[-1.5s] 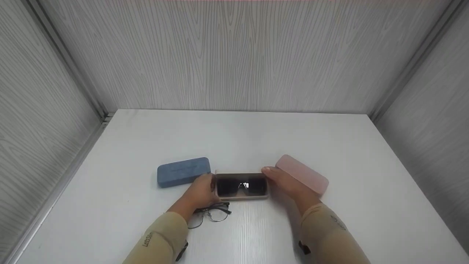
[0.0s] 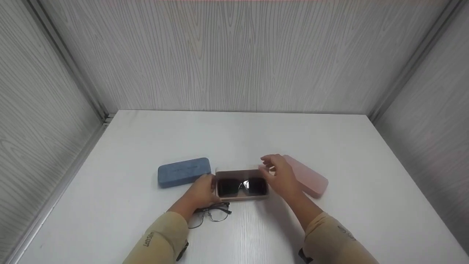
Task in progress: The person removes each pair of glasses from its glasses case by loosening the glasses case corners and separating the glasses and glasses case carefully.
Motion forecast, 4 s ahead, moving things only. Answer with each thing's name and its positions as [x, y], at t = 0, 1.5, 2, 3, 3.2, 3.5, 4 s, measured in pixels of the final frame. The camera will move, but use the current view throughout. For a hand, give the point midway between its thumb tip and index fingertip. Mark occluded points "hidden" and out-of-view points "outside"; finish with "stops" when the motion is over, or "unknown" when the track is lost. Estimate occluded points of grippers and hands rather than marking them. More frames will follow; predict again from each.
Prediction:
black sunglasses: [243, 187] [240, 188] [240, 188] [252, 196] [253, 203] [255, 209] [256, 212]
right hand: [257, 160] [241, 180] [242, 179] [254, 190] [254, 196] [255, 200] [257, 203]

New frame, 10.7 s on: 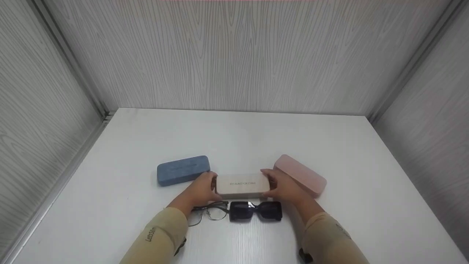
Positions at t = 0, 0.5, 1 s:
cream glasses case: [243, 186] [244, 183] [245, 175]
left hand: [217, 183] [219, 182] [221, 173]
right hand: [259, 180] [260, 180] [261, 170]

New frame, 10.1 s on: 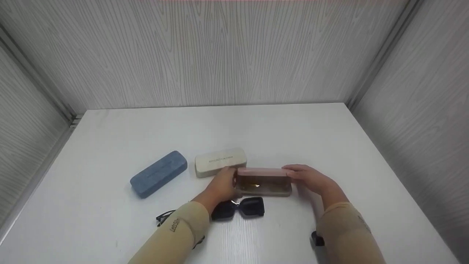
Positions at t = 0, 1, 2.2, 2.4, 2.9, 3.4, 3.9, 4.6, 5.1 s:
yellow sunglasses: [265, 185] [265, 185] [265, 185] [265, 185] [263, 183] [264, 182] [265, 178] [275, 173] [284, 189]
right hand: [281, 168] [280, 156] [277, 159] [271, 166] [263, 176] [264, 177] [266, 175] [277, 170] [283, 186]

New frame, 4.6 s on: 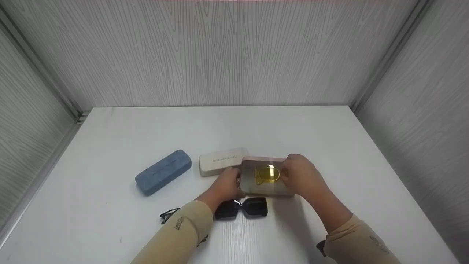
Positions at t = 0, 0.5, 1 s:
yellow sunglasses: [279, 174] [288, 189] [293, 204]
right hand: [281, 171] [287, 187] [292, 196]

